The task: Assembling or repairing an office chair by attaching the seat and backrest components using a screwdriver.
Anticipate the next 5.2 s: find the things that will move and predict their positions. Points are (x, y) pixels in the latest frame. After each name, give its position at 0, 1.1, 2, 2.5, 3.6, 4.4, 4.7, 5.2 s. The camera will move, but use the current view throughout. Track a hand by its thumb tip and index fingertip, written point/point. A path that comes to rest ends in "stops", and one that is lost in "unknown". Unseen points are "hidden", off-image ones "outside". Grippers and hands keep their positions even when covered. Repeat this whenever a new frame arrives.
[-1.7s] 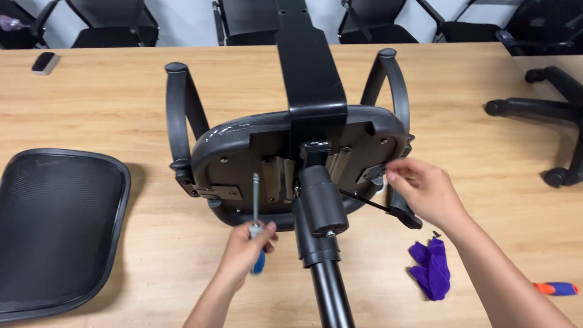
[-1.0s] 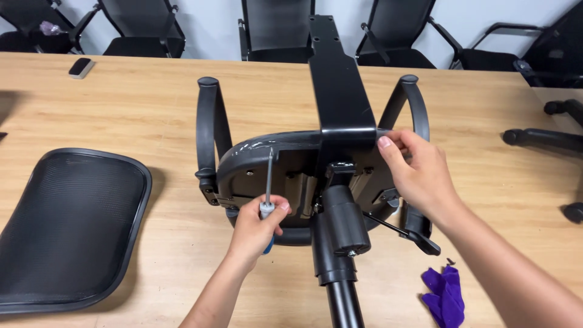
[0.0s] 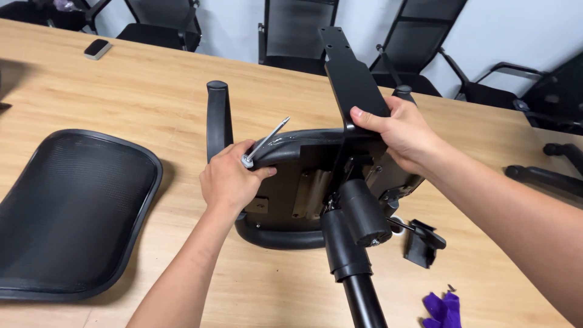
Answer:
office chair seat with armrests and base: (326, 182) (304, 190) (263, 178) (262, 175) (269, 187) (289, 182) (286, 177) (301, 172)
blue-handled screwdriver: (249, 160) (239, 184) (187, 188) (204, 198) (142, 128) (152, 209) (146, 217) (255, 235)
left hand: (275, 172)/(254, 144) (256, 186)/(242, 158) (233, 183)/(208, 169) (239, 196)/(208, 192) (176, 108)/(160, 106) (209, 173)/(176, 165) (210, 179)/(186, 174) (280, 180)/(245, 193)
right hand: (354, 111)/(356, 105) (315, 152)/(360, 123) (276, 113)/(291, 76) (265, 117)/(258, 66) (285, 129)/(239, 81) (300, 136)/(287, 103) (295, 207)/(327, 163) (340, 191)/(355, 146)

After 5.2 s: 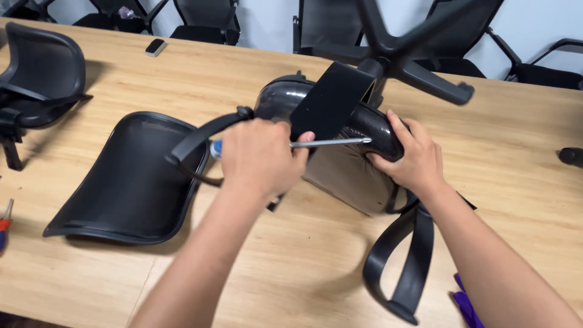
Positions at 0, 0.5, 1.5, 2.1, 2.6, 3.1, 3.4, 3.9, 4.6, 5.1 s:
office chair seat with armrests and base: (332, 141) (355, 136) (358, 87) (331, 84) (311, 99) (290, 90) (293, 91) (313, 108) (352, 126) (352, 126)
blue-handled screwdriver: (290, 145) (350, 98) (289, 246) (283, 253) stops
black mesh backrest: (128, 180) (128, 180) (128, 180) (128, 180) (128, 180) (134, 169) (128, 190) (103, 228) (116, 275) (209, 218)
left hand: (312, 136)/(279, 149) (360, 97)/(335, 109) (290, 239)/(289, 238) (283, 234)/(272, 231) (138, 219)/(112, 240) (130, 207)/(127, 204) (104, 218)/(89, 212) (88, 266)/(78, 261) (160, 239)/(123, 257) (283, 193)/(262, 185)
right hand: (372, 159)/(388, 111) (390, 125)/(405, 84) (369, 93)/(354, 96) (366, 92)/(351, 90) (369, 96)/(354, 89) (365, 93)/(350, 90) (363, 94)/(348, 89) (364, 96)/(352, 92) outside/(209, 248) (320, 265)/(305, 201)

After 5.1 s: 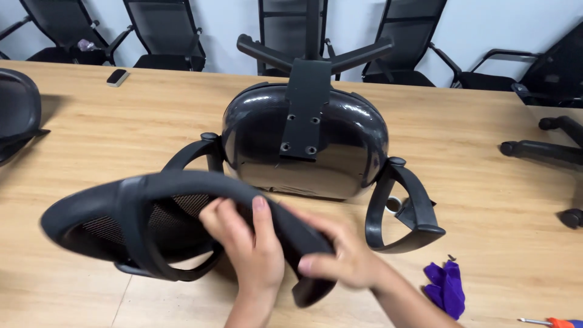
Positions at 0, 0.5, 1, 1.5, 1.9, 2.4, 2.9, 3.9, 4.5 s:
office chair seat with armrests and base: (305, 138) (305, 138) (305, 138) (305, 138) (305, 138) (333, 88) (339, 82) (337, 76) (335, 42)
black mesh backrest: (187, 228) (281, 215) (306, 219) (316, 237) (328, 239) (301, 224) (298, 225) (312, 224) (311, 209)
left hand: (261, 202)/(241, 197) (245, 205)/(239, 192) (220, 224)/(222, 230) (247, 166)/(254, 169) (281, 127)/(285, 145) (291, 124)/(297, 135) (303, 120)/(299, 151) (318, 131)/(312, 152) (318, 128)/(319, 150)
right hand: (303, 268)/(284, 208) (359, 185)/(354, 164) (399, 198)/(390, 181) (438, 217)/(444, 207) (384, 160)/(377, 172) (327, 129)/(327, 150) (321, 144)/(318, 153) (322, 153)/(321, 157) (323, 149)/(318, 163)

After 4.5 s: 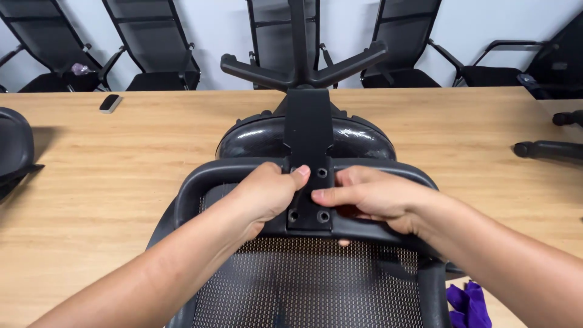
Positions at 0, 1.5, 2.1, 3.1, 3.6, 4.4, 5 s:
office chair seat with armrests and base: (307, 141) (316, 187) (280, 145) (295, 165) (289, 144) (290, 120) (295, 135)
black mesh backrest: (305, 269) (318, 320) (296, 272) (308, 301) (301, 264) (302, 226) (313, 256)
left hand: (308, 167)/(311, 188) (307, 217)/(313, 224) (300, 153)/(307, 170) (309, 239)/(313, 237) (307, 233)/(293, 227) (311, 227)/(303, 206) (320, 236)/(305, 217)
right hand: (315, 193)/(311, 205) (317, 252)/(310, 240) (309, 178)/(310, 186) (315, 256)/(306, 243) (308, 276)/(303, 227) (309, 241)/(304, 199) (312, 258)/(309, 219)

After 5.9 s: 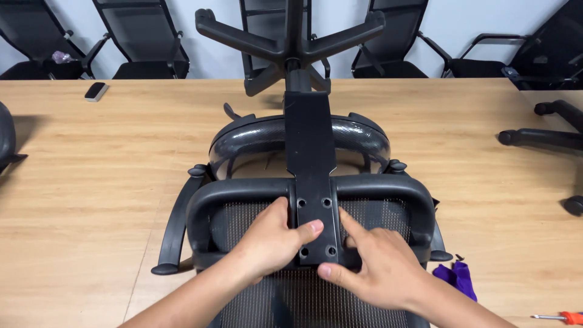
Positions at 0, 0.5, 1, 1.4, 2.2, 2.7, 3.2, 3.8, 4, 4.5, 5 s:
office chair seat with armrests and base: (305, 148) (302, 134) (296, 120) (293, 136) (295, 140) (296, 141) (292, 140) (293, 142) (294, 145) (300, 141) (304, 142)
black mesh backrest: (310, 278) (312, 242) (303, 217) (298, 261) (292, 260) (303, 260) (301, 262) (302, 267) (302, 268) (308, 265) (313, 264)
left hand: (319, 224)/(308, 215) (315, 219)/(306, 203) (315, 205)/(309, 188) (315, 214)/(314, 208) (314, 226)/(305, 204) (315, 224)/(306, 205) (314, 222)/(305, 206) (313, 223)/(309, 213) (313, 223)/(311, 212) (314, 218)/(309, 207) (315, 217)/(311, 209)
right hand: (319, 271)/(331, 200) (342, 265)/(344, 208) (338, 244)/(335, 200) (305, 108)/(324, 102) (278, 111)/(323, 116) (276, 110)/(321, 115) (274, 111)/(320, 115) (274, 112)/(320, 117) (274, 114)/(320, 116) (329, 135)/(339, 128) (451, 223)/(454, 224)

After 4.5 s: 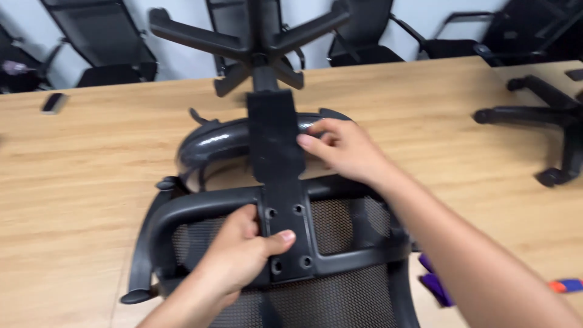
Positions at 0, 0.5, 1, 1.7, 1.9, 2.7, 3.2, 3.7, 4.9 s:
black mesh backrest: (291, 282) (297, 282) (303, 274) (290, 293) (289, 303) (289, 287) (292, 292) (291, 285) (289, 284)
small black screw: (442, 241) (442, 241) (404, 220) (340, 186) (319, 198) (344, 217) (349, 240) (347, 240) (331, 210)
left hand: (294, 233)/(289, 219) (295, 232)/(291, 222) (304, 236)/(301, 216) (306, 233)/(301, 223) (302, 237)/(302, 226) (300, 225)/(297, 217) (305, 237)/(294, 228) stops
right hand: (304, 141)/(315, 131) (437, 213)/(440, 213) (439, 241)/(442, 237) (347, 194)/(342, 180) (322, 210)/(315, 197) (342, 220)/(345, 217) (343, 243)/(348, 232) (343, 240)/(347, 232) (328, 214)/(334, 212)

